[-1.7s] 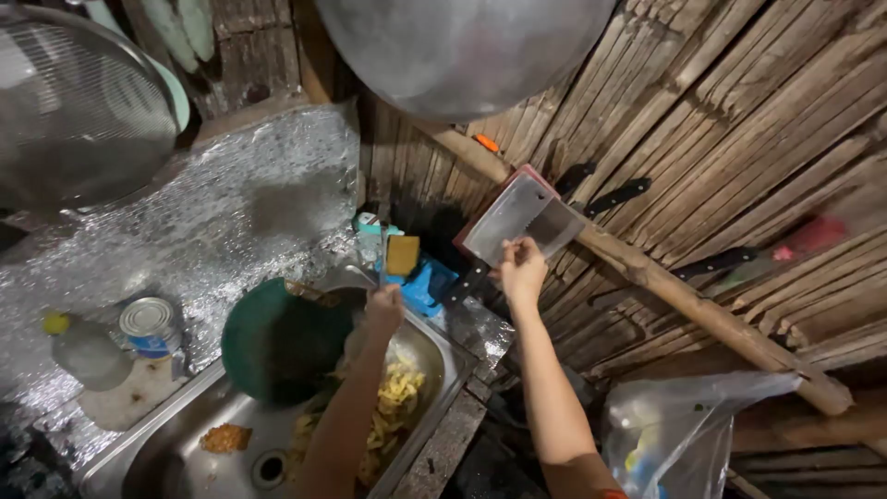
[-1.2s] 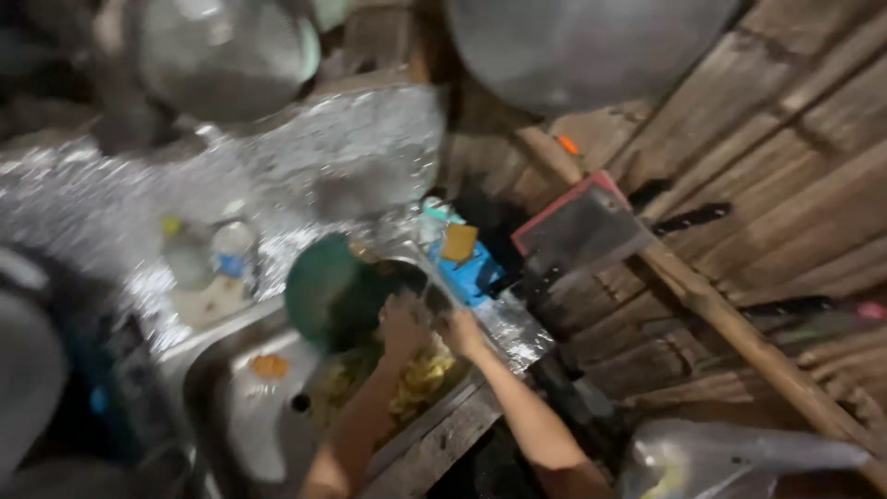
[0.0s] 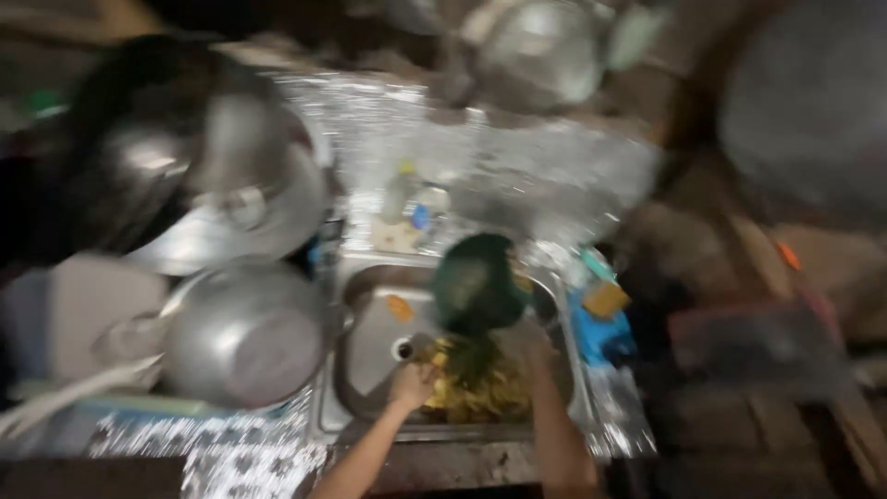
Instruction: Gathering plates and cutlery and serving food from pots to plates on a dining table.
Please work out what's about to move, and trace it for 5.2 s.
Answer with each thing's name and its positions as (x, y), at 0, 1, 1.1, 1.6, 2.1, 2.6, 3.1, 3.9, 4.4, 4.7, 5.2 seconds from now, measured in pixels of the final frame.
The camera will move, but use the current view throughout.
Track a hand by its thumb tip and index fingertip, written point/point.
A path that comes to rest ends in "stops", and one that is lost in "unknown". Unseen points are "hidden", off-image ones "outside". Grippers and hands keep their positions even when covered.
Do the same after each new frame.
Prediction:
left hand: (437, 371)/(430, 369) (193, 462)/(211, 444) (122, 473)/(139, 449) outside outside outside outside outside outside outside outside
right hand: (493, 332)/(497, 316) outside/(141, 483) outside outside outside outside outside outside outside outside outside

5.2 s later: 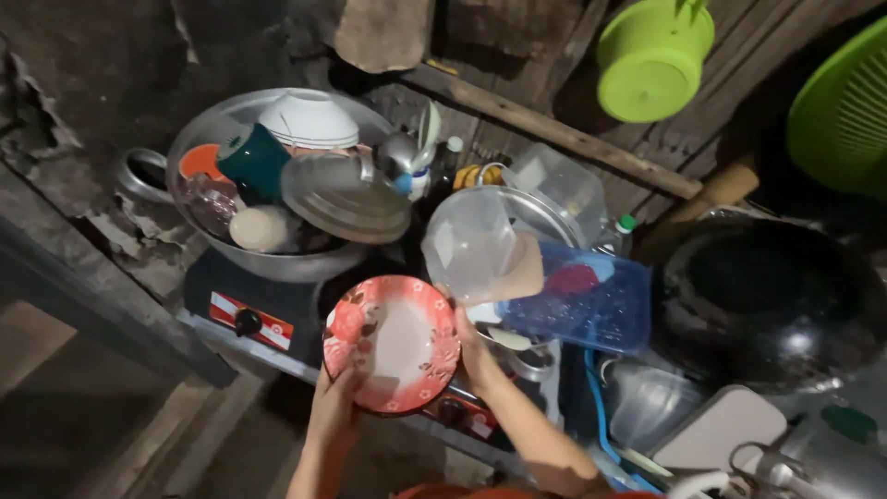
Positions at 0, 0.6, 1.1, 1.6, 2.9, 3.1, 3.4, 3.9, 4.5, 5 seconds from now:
red and white floral plates: (392, 344) (381, 335) (311, 323) (299, 316) (327, 315) (324, 317) (319, 313) (320, 309) (336, 346) (332, 346)
left hand: (359, 371)/(356, 340) (348, 356)/(341, 333) (275, 341)/(272, 318) (275, 341)/(268, 301) (306, 344)/(297, 307) (303, 343)/(293, 306) (300, 340)/(291, 305) (298, 335)/(288, 299) (314, 348)/(299, 316) (310, 349)/(300, 314)
right hand: (450, 311)/(441, 293) (436, 277)/(432, 268) (318, 234)/(322, 214) (305, 208)/(317, 206) (298, 245)/(302, 233) (299, 222)/(314, 216) (296, 215)/(297, 206) (281, 215)/(291, 214) (279, 299)/(287, 281) (286, 288)/(289, 281)

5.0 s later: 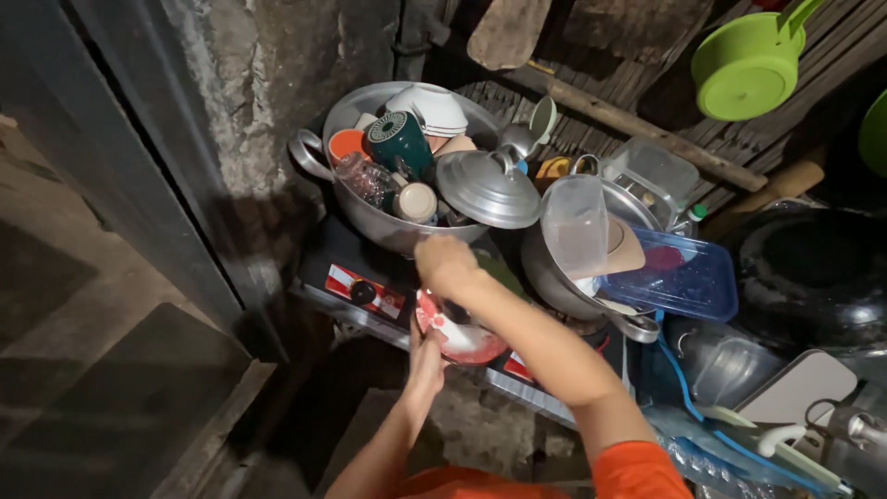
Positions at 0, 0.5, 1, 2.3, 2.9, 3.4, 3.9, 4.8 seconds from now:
red and white floral plates: (460, 330) (454, 303) (446, 298) (504, 350) (555, 397) (514, 406) (591, 420) (242, 453)
metal spoons and forks: (472, 304) (472, 304) (472, 304) (523, 363) (576, 413) (572, 425) (670, 469) outside
left hand: (442, 332)/(424, 298) (434, 327)/(412, 293) (426, 324)/(405, 286) (488, 379)/(468, 340) (538, 425)/(516, 382) (502, 439)/(475, 400) (570, 439)/(551, 395) outside/(188, 488)
right hand: (433, 271)/(431, 264) (435, 235)/(442, 236) (447, 147)/(442, 144) (506, 379)/(503, 333) (574, 416)/(555, 377) (558, 424)/(549, 397) (643, 445)/(647, 436) (288, 446)/(280, 446)

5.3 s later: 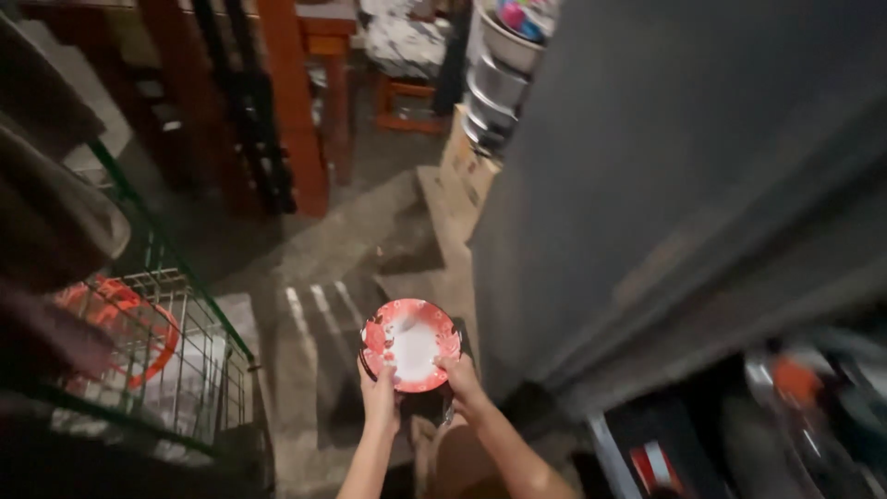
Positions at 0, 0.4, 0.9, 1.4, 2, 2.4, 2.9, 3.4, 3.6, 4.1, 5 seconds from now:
red and white floral plates: (410, 344) (378, 218) (390, 150) (384, 58) (388, 6) outside outside outside outside outside outside
metal spoons and forks: (452, 402) (418, 254) (429, 170) (419, 83) (415, 26) outside outside outside outside outside outside
left hand: (393, 365)/(376, 344) (360, 224)/(343, 218) (369, 154)/(356, 152) (365, 62)/(360, 66) (349, 18)/(356, 25) (330, 12)/(324, 23) (307, 6)/(314, 21) (311, 9)/(307, 19) (314, 3)/(312, 12) outside outside
right hand: (434, 358)/(430, 352) (402, 230)/(399, 226) (412, 157)/(408, 153) (404, 71)/(403, 69) (403, 14)/(405, 14) outside outside outside outside outside outside

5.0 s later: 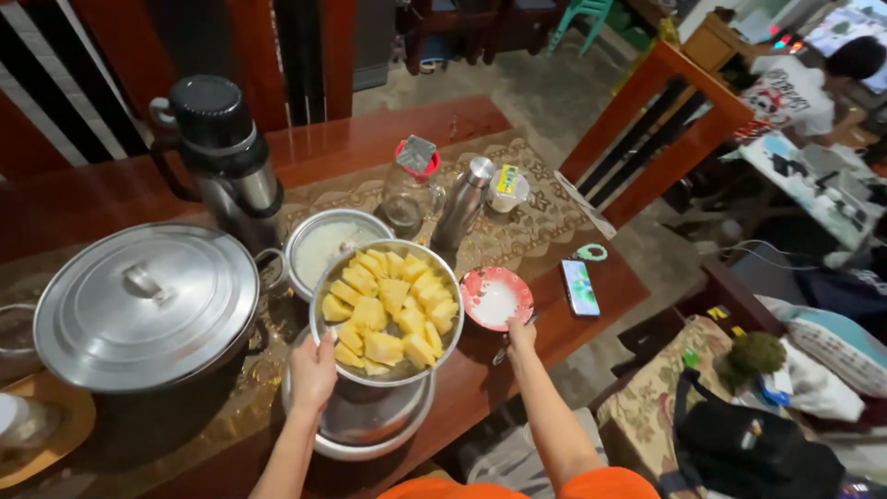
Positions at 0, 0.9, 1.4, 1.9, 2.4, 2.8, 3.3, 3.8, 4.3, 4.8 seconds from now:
red and white floral plates: (495, 298) (497, 265) (499, 249) (489, 253) stops
metal spoons and forks: (506, 348) (514, 290) (512, 250) (483, 260) (494, 270) stops
steel bowl of pineapple chunks: (387, 312) (449, 296) (451, 288) (434, 298) (425, 304) (419, 298) stops
clear pitcher with red lid: (410, 187) (410, 187) (410, 187) (410, 187) (410, 187) (382, 175) (379, 177) (384, 174) (387, 171) (383, 153)
small flat white-backed device: (417, 154) (417, 154) (417, 154) (417, 154) (417, 154) (417, 154) (417, 154) (384, 139) (382, 128) (369, 123)
left hand: (328, 335)/(334, 336) (396, 298)/(394, 294) (401, 280)/(396, 282) (388, 285)/(385, 282) (385, 290)/(386, 287) (379, 296)/(375, 292) (375, 281)/(373, 282) (384, 171)/(373, 168) (377, 138)/(377, 127) (350, 114)/(344, 111)
right hand: (508, 317)/(512, 315) (512, 280)/(517, 278) (518, 251)/(522, 244) (495, 261)/(494, 255) (410, 213)/(415, 183) (390, 188)/(411, 162) (377, 188)/(393, 188) (374, 185)/(371, 183) (378, 180)/(377, 184) (386, 166)/(389, 171)

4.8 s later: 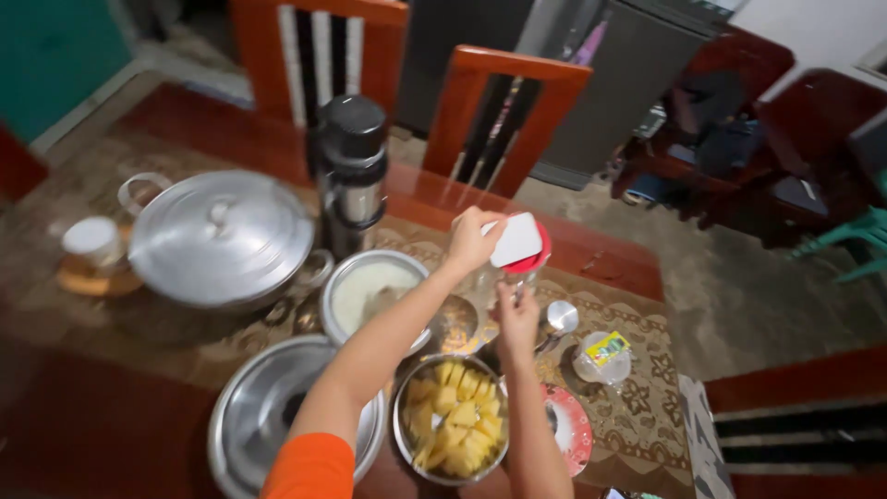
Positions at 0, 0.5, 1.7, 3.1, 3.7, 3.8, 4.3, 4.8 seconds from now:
clear pitcher with red lid: (510, 270) (339, 299) outside outside stops
small flat white-backed device: (513, 240) (332, 257) outside outside stops
large aluminum pot lid: (222, 237) (222, 237) (222, 237) (418, 276) (299, 381) (257, 377) (121, 379) (67, 403)
steel lid with black knob: (284, 413) (284, 413) (284, 413) (284, 413) (284, 413) (284, 413) (305, 430) (473, 373)
left hand: (502, 223)/(501, 217) (294, 248)/(298, 238) outside (187, 345)/(187, 326) (223, 367)/(237, 355) (180, 374)/(191, 358) outside outside
right hand: (502, 284)/(503, 289) (355, 325)/(360, 325) outside/(1, 353) (438, 258)/(433, 252) (298, 368)/(289, 349) (285, 379)/(284, 346) (302, 430)/(314, 400) (418, 395)/(418, 385)

